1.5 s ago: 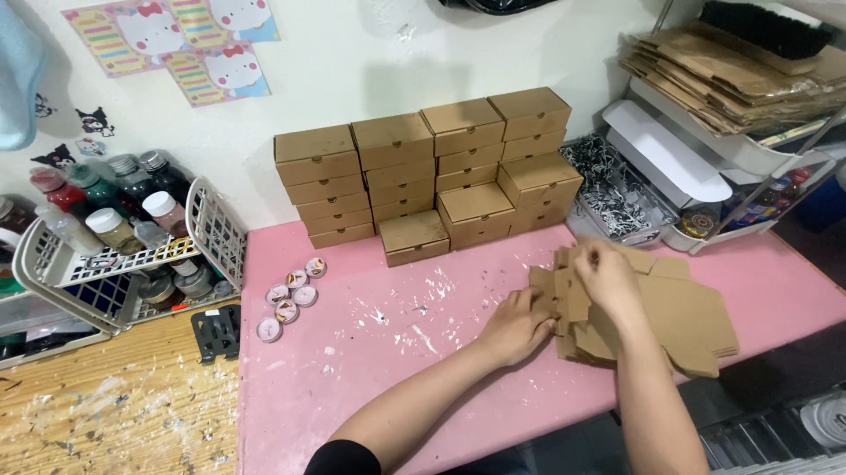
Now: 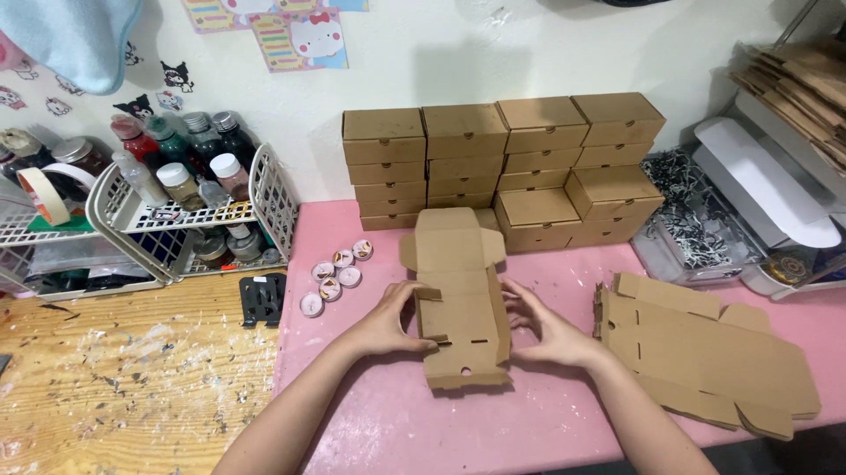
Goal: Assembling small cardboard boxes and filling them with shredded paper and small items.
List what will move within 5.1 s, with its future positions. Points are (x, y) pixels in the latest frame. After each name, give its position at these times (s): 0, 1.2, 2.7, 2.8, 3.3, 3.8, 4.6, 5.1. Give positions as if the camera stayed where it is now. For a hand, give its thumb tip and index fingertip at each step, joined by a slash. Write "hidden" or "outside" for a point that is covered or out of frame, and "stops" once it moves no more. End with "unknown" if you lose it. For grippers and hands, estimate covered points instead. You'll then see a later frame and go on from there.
small brown cardboard mailer box: (461, 306) (468, 323) (474, 316) (474, 317) (488, 314) (493, 302) stops
clump of black and white shredded paper: hidden hidden hidden hidden (692, 233) (725, 207) (611, 144) (517, 182)
left hand: (432, 349)/(431, 288) (450, 366)/(450, 298) (453, 353)/(451, 343) (452, 351)/(448, 342) (502, 341)/(506, 306) (694, 247)/(696, 195) (608, 140)/(608, 143) (514, 177)/(513, 178)
right hand: (515, 347)/(504, 276) (474, 361)/(477, 307) (483, 362)/(500, 357) (482, 361)/(498, 354) (692, 256)/(727, 227) (760, 203)/(765, 187) (714, 228)/(714, 216) (637, 209)/(648, 168)

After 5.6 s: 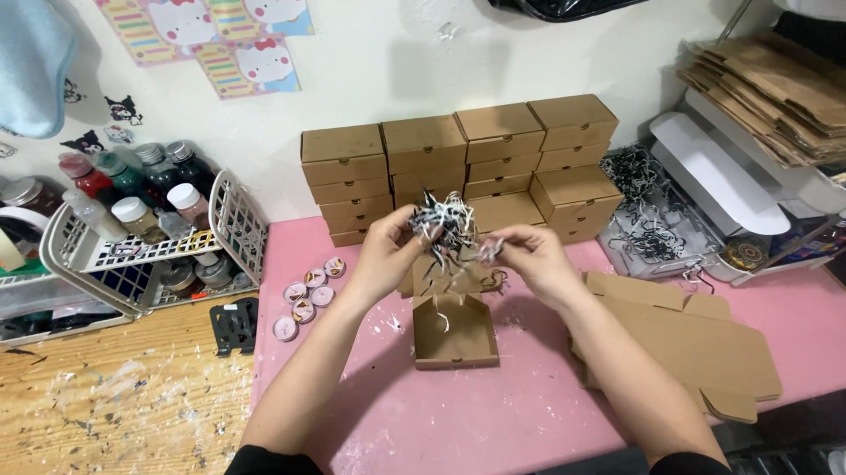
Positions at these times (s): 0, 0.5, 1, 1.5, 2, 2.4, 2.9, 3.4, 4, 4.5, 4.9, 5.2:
clump of black and white shredded paper: (446, 228) (455, 300) (450, 332) (462, 332) stops
left hand: (436, 232)/(437, 229) (447, 307)/(454, 295) (434, 327)/(441, 304) (454, 346)/(453, 340) (473, 317)/(452, 298) (462, 298)/(455, 297) (454, 315)/(453, 294) (448, 342)/(459, 328) (450, 342)/(459, 328) (450, 340)/(457, 318) (456, 334)/(459, 308) (459, 337)/(461, 302)
right hand: (499, 246)/(489, 237) (468, 312)/(457, 288) (469, 340)/(466, 328) (490, 292)/(496, 289) (489, 283)/(486, 281) (492, 283)/(488, 281) (497, 303)/(475, 290) (674, 274)/(710, 263) (666, 236)/(666, 231) (624, 260)/(648, 248) (645, 226)/(646, 220) (647, 230)/(661, 205)

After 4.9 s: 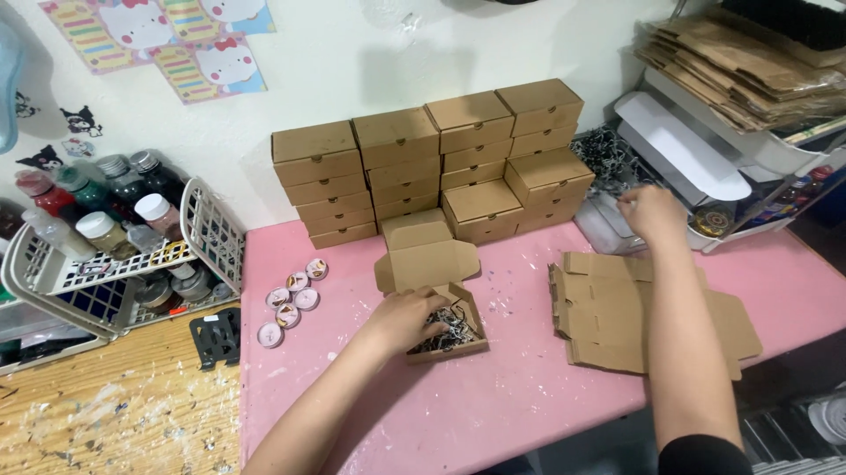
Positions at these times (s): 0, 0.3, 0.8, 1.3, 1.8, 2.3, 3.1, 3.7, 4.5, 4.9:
clump of black and white shredded paper: (449, 330) (450, 329) (454, 327) (427, 338) stops
small clear plastic bag: (608, 211) (616, 207) (616, 215) (559, 225) (449, 317) (424, 324) (433, 311) (391, 266) (328, 222) (359, 285)
pink tealight candle: (305, 297) (305, 297) (305, 297) (305, 297) (305, 297) (305, 297) (305, 297) (310, 298) (317, 299) (404, 285)
left hand: (445, 330)/(446, 303) (448, 332)/(448, 297) (449, 334)/(444, 296) (448, 310)/(441, 267) (434, 300)/(424, 270) (428, 301)/(424, 281) (425, 291)/(416, 277) (362, 254)/(359, 255) (319, 231)/(308, 223) (332, 260)/(330, 260)
right hand: (620, 209)/(621, 203) (623, 212)/(634, 187) (626, 217)/(626, 209) (576, 228)/(585, 211) (460, 295)/(463, 274) (448, 296)/(442, 281) (446, 299)/(437, 274) (425, 313)/(422, 314) (319, 312)/(318, 286) (413, 300)/(404, 275)

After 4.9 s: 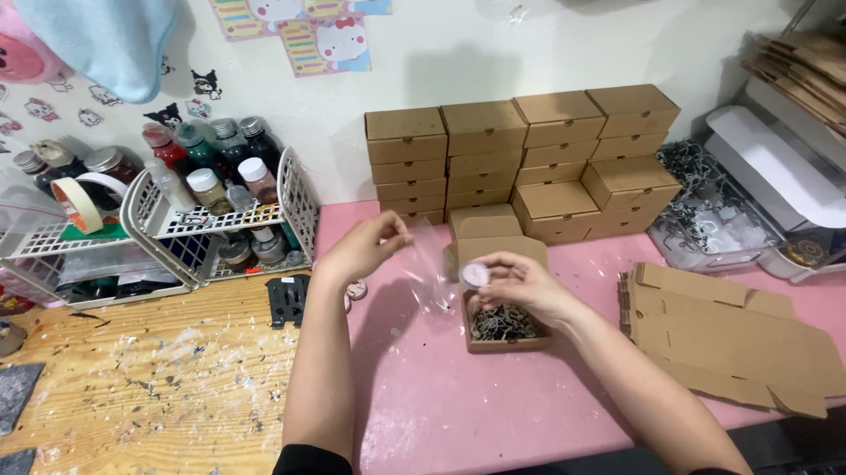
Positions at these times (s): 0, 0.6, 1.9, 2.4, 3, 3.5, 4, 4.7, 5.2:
small brown cardboard mailer box: (506, 311) (506, 311) (506, 311) (506, 311) (496, 317) (495, 310) (486, 289) stops
clump of black and white shredded paper: (502, 323) (502, 323) (502, 323) (502, 323) (495, 324) (492, 320) (482, 291) hidden hidden
small clear plastic bag: (431, 268) (500, 331) (518, 273) (483, 321) (488, 324) (484, 319) (476, 290) hidden hidden
pink tealight candle: (475, 274) (513, 272) (540, 279) (500, 323) (504, 323) (502, 319) (492, 291) hidden hidden
left hand: (410, 241)/(406, 241) (490, 310)/(487, 306) (482, 284)/(476, 266) (460, 299)/(456, 281) (475, 363)/(457, 296) (473, 362)/(455, 285) (470, 320)/(440, 271) (462, 319)/(438, 270) (459, 305)/(444, 270)
right hand: (482, 290)/(472, 265) (524, 285)/(516, 261) (539, 274)/(536, 260) (501, 320)/(497, 301) (519, 291)/(519, 292) (519, 284)/(545, 262) (516, 287)/(517, 257) (500, 290)/(513, 265) (497, 304)/(499, 271)

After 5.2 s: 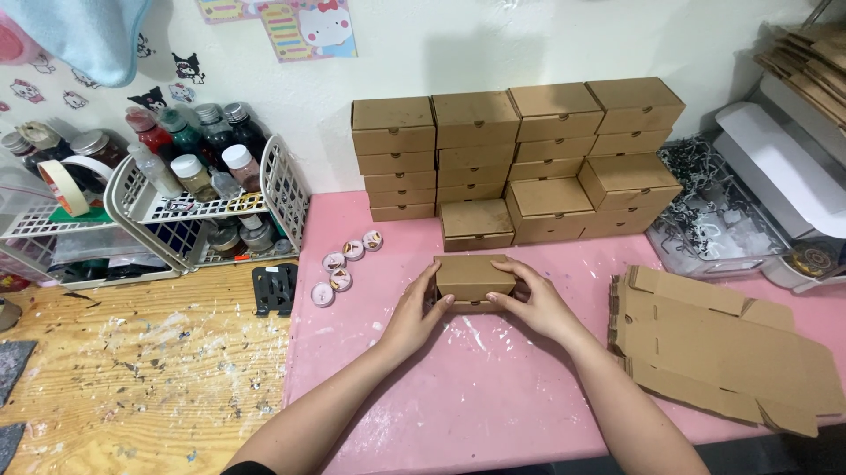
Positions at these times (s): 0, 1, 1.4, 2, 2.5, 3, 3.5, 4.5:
small brown cardboard mailer box: (473, 281) (490, 272) (510, 287) (538, 274) (565, 192) stops
small brown cardboard mailer box: (723, 346) (723, 346) (723, 346) (723, 346) (723, 346) (723, 350) (713, 344) (480, 278)
left hand: (451, 298)/(437, 262) (468, 308)/(455, 259) (496, 325)/(503, 273) (530, 310)/(530, 255) (569, 214)/(562, 185) (621, 292)/(605, 293) (613, 317)/(607, 297) (467, 335)/(450, 269)
right hand: (490, 298)/(494, 264) (537, 258)/(530, 233) (582, 245)/(586, 221) (563, 305)/(556, 256) (620, 212)/(615, 181) (632, 258)/(651, 257) (647, 283)/(654, 280) (498, 361)/(490, 347)

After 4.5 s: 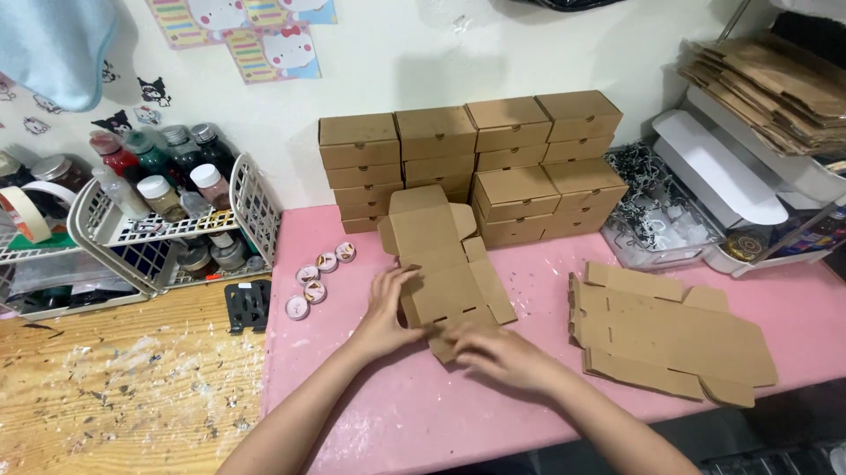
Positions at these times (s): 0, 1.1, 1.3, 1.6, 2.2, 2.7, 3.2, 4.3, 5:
small brown cardboard mailer box: (447, 280) (445, 299) (448, 303) (445, 312) (448, 320) (450, 306) (452, 306) (479, 302) (489, 276)
left hand: (435, 334)/(416, 271) (424, 333)/(410, 284) (424, 340)/(413, 289) (436, 347)/(422, 285) (420, 410)/(438, 301) (436, 344)/(432, 312) (434, 348)/(422, 340) (456, 341)/(453, 316) (522, 315)/(517, 272)
right hand: (464, 355)/(457, 343) (474, 316)/(484, 259) (475, 332)/(489, 259) (460, 347)/(461, 280) (457, 340)/(462, 282) (471, 318)/(471, 281) (467, 348)/(481, 335) (512, 270)/(515, 251) (629, 236)/(643, 190)

